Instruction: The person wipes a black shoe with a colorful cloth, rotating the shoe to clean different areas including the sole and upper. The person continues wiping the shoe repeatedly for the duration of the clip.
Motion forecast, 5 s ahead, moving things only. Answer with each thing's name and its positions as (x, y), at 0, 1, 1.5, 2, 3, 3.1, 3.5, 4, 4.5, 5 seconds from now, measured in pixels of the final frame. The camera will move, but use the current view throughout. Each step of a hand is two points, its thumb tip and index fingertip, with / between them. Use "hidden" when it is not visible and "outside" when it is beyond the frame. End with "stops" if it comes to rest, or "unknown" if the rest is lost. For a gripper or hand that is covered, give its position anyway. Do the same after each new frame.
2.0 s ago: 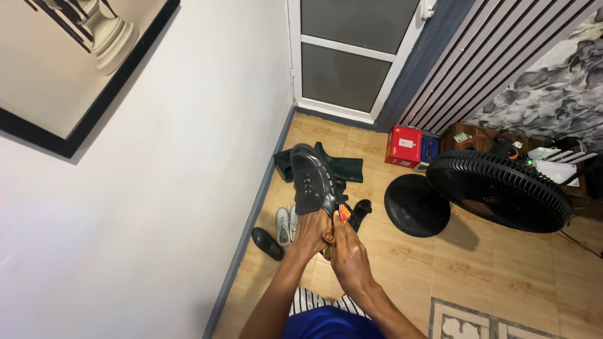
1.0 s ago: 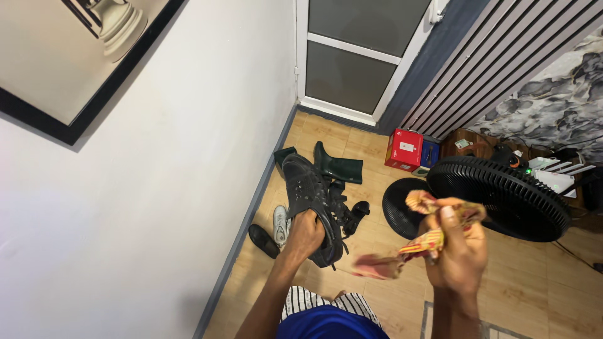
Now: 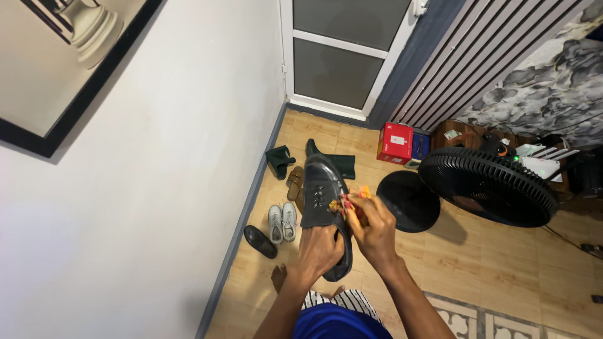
black lace-up shoe: (323, 205) (309, 202) (314, 205) (304, 205) (309, 212) (305, 209) (295, 204) (298, 210) (314, 218) (329, 218)
red and yellow patterned cloth: (350, 202) (340, 221) (337, 215) (334, 222) (343, 218) (343, 222) (346, 223) (342, 223) (343, 231) (345, 238)
left hand: (339, 232)/(336, 231) (324, 230)/(320, 218) (337, 231)/(336, 222) (329, 243)/(325, 234) (341, 248)/(325, 228) (339, 241)/(325, 224) (337, 233)/(316, 209) (334, 231)/(315, 208) (333, 228)/(324, 219) (320, 219)/(333, 217)
right hand: (348, 213)/(350, 199) (330, 231)/(328, 224) (335, 225)/(336, 213) (333, 228)/(332, 218) (338, 241)/(338, 231) (337, 239)/(336, 230) (336, 235)/(334, 225) (332, 233)/(332, 224) (335, 245)/(336, 238) (338, 239)/(344, 236)

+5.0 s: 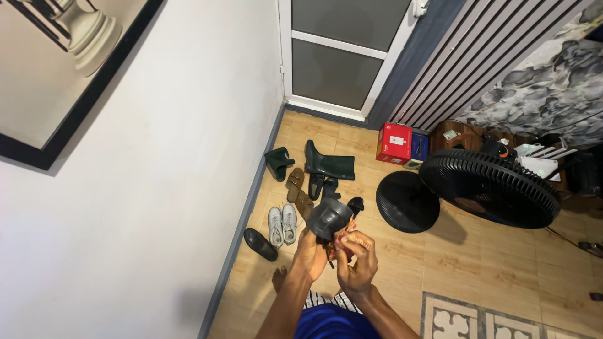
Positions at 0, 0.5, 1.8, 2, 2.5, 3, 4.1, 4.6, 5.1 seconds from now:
black lace-up shoe: (328, 218) (314, 220) (305, 221) (311, 223) (300, 219) (301, 229) (335, 257) (339, 252) (345, 253)
red and yellow patterned cloth: (344, 239) (336, 220) (331, 206) (338, 208) (325, 209) (317, 197) (312, 189) (330, 200) (322, 185)
left hand: (319, 220)/(332, 218) (324, 225)/(319, 209) (309, 220)/(308, 207) (312, 219)/(319, 206) (294, 212)/(313, 205) (308, 230)/(308, 214) (346, 295)/(343, 249) (352, 284)/(345, 239) (350, 295)/(350, 259)
right hand: (337, 241)/(343, 237) (339, 220)/(340, 210) (330, 214)/(333, 204) (333, 218)/(339, 212) (326, 218)/(328, 210) (311, 213)/(310, 204) (308, 194)/(312, 192) (327, 199)/(333, 199) (317, 187)/(321, 186)

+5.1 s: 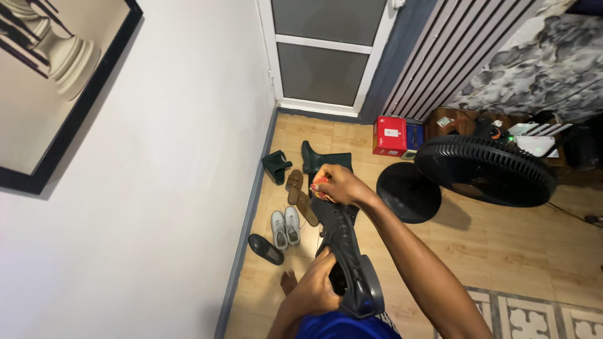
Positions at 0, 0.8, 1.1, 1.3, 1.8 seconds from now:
black lace-up shoe: (346, 250) (332, 237) (342, 242) (327, 238) (324, 233)
red and yellow patterned cloth: (321, 185) (333, 197) (335, 188) (342, 222) (343, 168)
left hand: (353, 291)/(352, 256) (346, 270)/(335, 238) (353, 277)/(347, 244) (344, 270)/(338, 238) (336, 280)/(335, 241)
right hand: (316, 186)/(320, 186) (326, 192)/(330, 194) (328, 187)/(330, 187) (334, 214)/(335, 212) (339, 164)/(338, 153)

